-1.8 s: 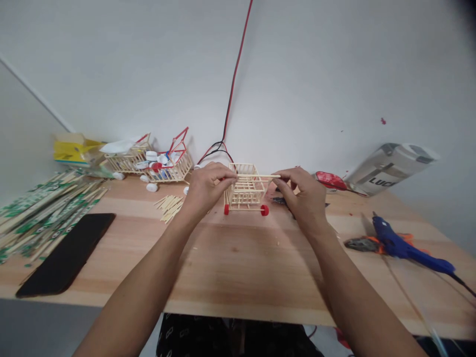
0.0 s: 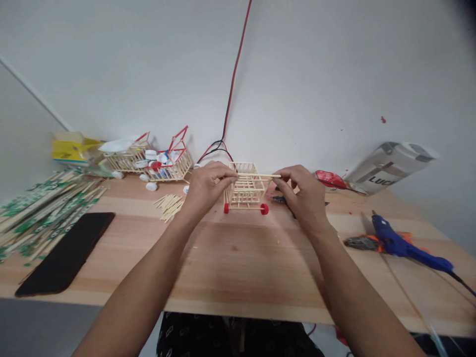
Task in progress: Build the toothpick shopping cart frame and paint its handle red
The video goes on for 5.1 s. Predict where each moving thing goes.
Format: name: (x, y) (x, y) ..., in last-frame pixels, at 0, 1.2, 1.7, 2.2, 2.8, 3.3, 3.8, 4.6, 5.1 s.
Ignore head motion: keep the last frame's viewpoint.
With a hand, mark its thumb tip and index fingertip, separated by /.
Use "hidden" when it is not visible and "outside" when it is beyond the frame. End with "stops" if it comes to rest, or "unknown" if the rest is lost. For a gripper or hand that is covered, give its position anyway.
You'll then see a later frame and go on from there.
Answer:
right hand: (278, 179)/(273, 178) (275, 175)/(269, 164) (268, 174)/(259, 170) (268, 173)/(260, 170) (268, 173)/(258, 171) (278, 176)/(277, 165) (276, 177)/(274, 177) stops

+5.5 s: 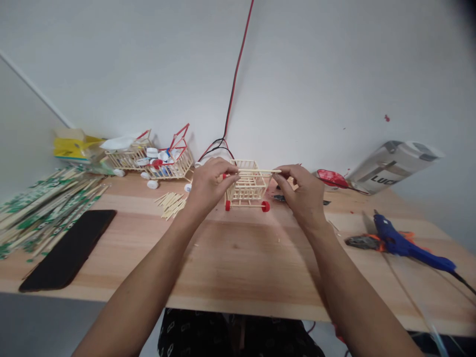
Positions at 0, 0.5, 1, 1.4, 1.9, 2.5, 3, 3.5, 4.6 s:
right hand: (277, 174)/(273, 174) (276, 175)/(273, 174) (277, 175)/(273, 172) (281, 178)/(282, 183) (257, 193)/(252, 184) (307, 197)/(314, 206) (360, 270)/(390, 270) unknown

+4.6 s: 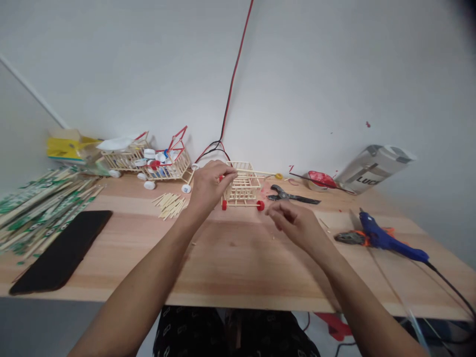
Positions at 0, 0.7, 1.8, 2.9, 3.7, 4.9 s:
thin wooden stick: (255, 172) (255, 171) (256, 172) (255, 171) (264, 177) (264, 176)
left hand: (236, 175)/(237, 177) (235, 174)/(237, 177) (236, 175)/(237, 178) (232, 183)/(235, 183) (242, 191)/(243, 190) (246, 182)/(249, 185)
right hand: (270, 212)/(268, 217) (285, 195)/(286, 194) (275, 173)/(268, 172) (276, 172)/(269, 170) (283, 174)/(278, 172) (281, 175)/(275, 171)

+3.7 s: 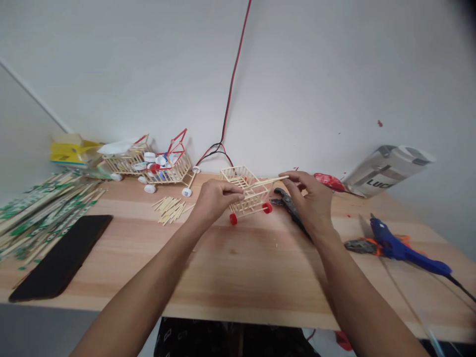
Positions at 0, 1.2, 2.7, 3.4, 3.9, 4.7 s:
left hand: (243, 197)/(244, 195) (246, 188)/(249, 191) stops
right hand: (286, 179)/(281, 176) (284, 180)/(277, 176) (280, 178)/(276, 177) (281, 178)/(276, 176) (273, 188)/(271, 186) (271, 189)/(270, 189)

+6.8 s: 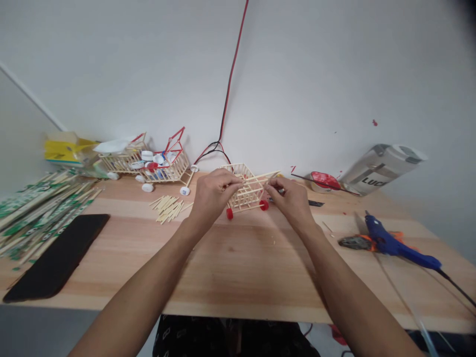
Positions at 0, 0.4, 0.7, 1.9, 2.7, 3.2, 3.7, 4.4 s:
thin wooden stick: (260, 178) (261, 178) (260, 178) (251, 176) stops
left hand: (242, 184)/(245, 186) (243, 184)/(247, 183) (241, 183)/(246, 183) (212, 160)/(214, 149) (193, 158)/(194, 147) (221, 181)/(221, 175) (221, 178)/(220, 172) (217, 170)/(214, 171)
right hand: (268, 186)/(266, 190) (268, 185)/(268, 190) (268, 185)/(267, 190) (277, 174)/(267, 170) (275, 175)/(266, 173) stops

